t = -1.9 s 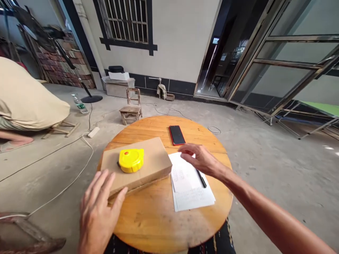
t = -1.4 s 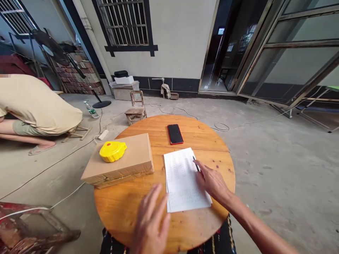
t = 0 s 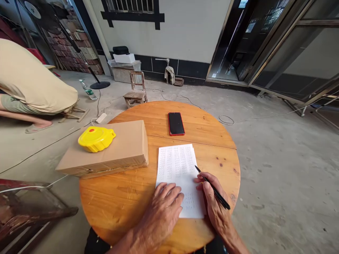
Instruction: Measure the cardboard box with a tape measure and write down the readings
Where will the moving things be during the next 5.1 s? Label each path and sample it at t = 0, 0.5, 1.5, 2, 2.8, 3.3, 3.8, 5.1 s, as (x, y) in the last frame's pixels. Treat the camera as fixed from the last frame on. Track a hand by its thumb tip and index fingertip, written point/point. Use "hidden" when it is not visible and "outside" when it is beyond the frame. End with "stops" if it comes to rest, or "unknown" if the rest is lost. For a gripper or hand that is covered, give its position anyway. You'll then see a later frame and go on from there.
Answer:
black pen: (212, 188) (212, 186) (202, 180) (201, 180) (203, 180) stops
left hand: (176, 204)/(185, 199) (178, 201)/(189, 194) (180, 193)/(186, 189) (180, 193)/(186, 191) (180, 193)/(186, 187) stops
right hand: (205, 182)/(200, 176) (195, 176)/(192, 177) (188, 174)/(185, 179) (187, 174)/(186, 179) (189, 174)/(187, 180) stops

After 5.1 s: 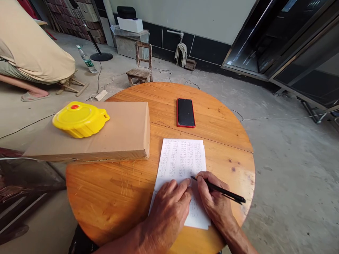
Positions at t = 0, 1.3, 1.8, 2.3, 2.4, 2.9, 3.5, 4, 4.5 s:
black pen: (218, 190) (224, 188) (220, 187) (221, 188) (221, 188) (221, 188) (219, 188) (193, 180) (201, 183)
left hand: (184, 197)/(193, 191) (184, 196)/(194, 190) (184, 196)/(193, 191) (184, 196)/(194, 190) (184, 195)/(193, 190) (184, 196)/(194, 190) (184, 195)/(194, 191) (182, 192)/(186, 195) (185, 222)/(185, 198)
right hand: (200, 177)/(196, 182) (204, 175)/(200, 181) (202, 175)/(199, 182) (203, 175)/(199, 181) (203, 175)/(199, 182) (203, 176)/(198, 181) (207, 173)/(204, 165) (204, 173)/(191, 162) (206, 173)/(194, 166)

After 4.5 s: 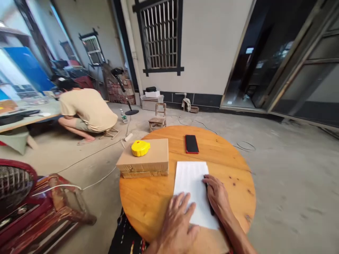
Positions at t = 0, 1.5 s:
left hand: (199, 228)/(197, 206) (189, 232)/(200, 217)
right hand: (211, 186)/(202, 183) (219, 185)/(213, 181)

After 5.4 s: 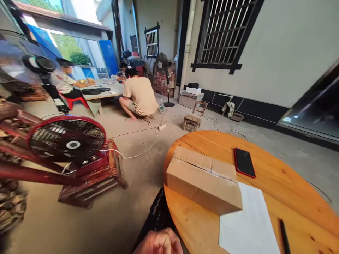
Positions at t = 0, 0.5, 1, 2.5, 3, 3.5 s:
brown cardboard box: (203, 181) (203, 181) (207, 186) (199, 171) (197, 171) (194, 176)

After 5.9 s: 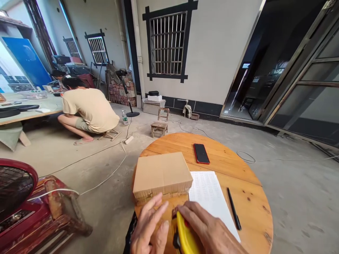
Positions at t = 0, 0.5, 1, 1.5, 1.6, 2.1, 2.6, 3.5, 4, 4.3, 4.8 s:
yellow tape measure: hidden (156, 164) (157, 156) stops
black pen: (234, 208) (234, 208) (236, 208) (265, 211) (273, 216) (269, 217) (243, 206) (240, 207) (240, 207) (243, 207) (243, 207)
left hand: (163, 220)/(167, 205) (156, 189)/(153, 172) (194, 217)/(200, 205) (223, 239)/(228, 225) (222, 239)/(228, 225) (222, 228)/(228, 221) (218, 219)/(225, 215) (218, 221)/(226, 216) (219, 221)/(226, 215) stops

